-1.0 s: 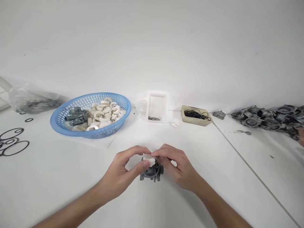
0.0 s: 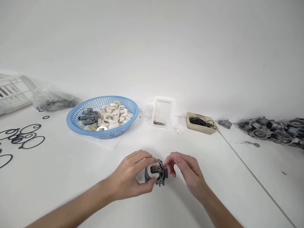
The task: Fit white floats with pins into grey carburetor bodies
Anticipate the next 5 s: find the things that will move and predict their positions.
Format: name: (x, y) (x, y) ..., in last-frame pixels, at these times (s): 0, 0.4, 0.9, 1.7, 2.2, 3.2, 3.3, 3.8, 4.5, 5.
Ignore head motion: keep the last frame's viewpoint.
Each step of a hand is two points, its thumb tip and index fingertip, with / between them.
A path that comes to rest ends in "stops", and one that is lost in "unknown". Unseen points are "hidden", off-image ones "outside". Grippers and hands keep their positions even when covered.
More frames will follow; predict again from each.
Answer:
thin metal pin: hidden hidden hidden hidden hidden (165, 173) (168, 182) (163, 215) (159, 226) hidden
left hand: (153, 174)/(160, 163) (153, 174)/(160, 163) (152, 176)/(158, 164) (154, 177)/(157, 167) (152, 175)/(158, 166) (154, 183)/(153, 176) (153, 185)/(151, 179) (155, 191)/(152, 183) (156, 194)/(153, 187) (149, 186)/(153, 184)
right hand: (176, 154)/(164, 168) (174, 155)/(164, 171) (160, 126)/(162, 127) (158, 121)/(159, 119) (166, 126)/(167, 133) (172, 172)/(170, 177) (176, 183)/(174, 196) (165, 205)/outside (152, 226)/outside (162, 209)/outside

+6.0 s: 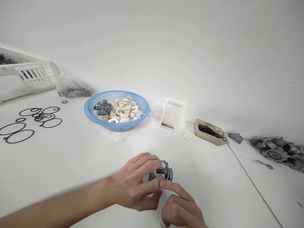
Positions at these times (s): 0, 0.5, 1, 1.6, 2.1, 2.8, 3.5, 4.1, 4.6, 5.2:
left hand: (156, 184)/(164, 182) (157, 183)/(166, 177) (154, 176)/(159, 179) (159, 189)/(170, 190) (159, 172)/(172, 163) (156, 162)/(164, 146) (157, 165)/(169, 155) (156, 176)/(178, 174) (164, 191)/(189, 195) (157, 174)/(181, 173)

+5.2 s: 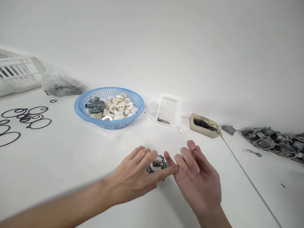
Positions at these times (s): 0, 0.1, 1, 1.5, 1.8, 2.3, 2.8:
left hand: (153, 168)/(176, 166) (153, 168)/(174, 164) (161, 190)/(188, 195) (161, 186)/(185, 185) (161, 183)/(185, 184) (153, 164)/(171, 162) (149, 160)/(171, 157)

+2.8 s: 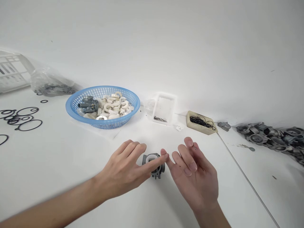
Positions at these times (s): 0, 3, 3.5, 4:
thin metal pin: hidden hidden (163, 150) (159, 156)
left hand: (144, 159)/(166, 155) (150, 161)/(136, 169) (153, 174)/(156, 150) (152, 170)/(156, 157)

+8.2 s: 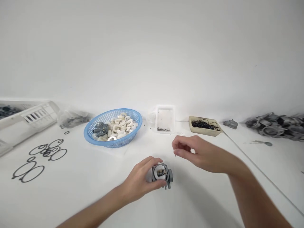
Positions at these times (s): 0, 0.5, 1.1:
right hand: (175, 152)/(182, 159) (166, 158)/(170, 164) (165, 160)/(169, 166)

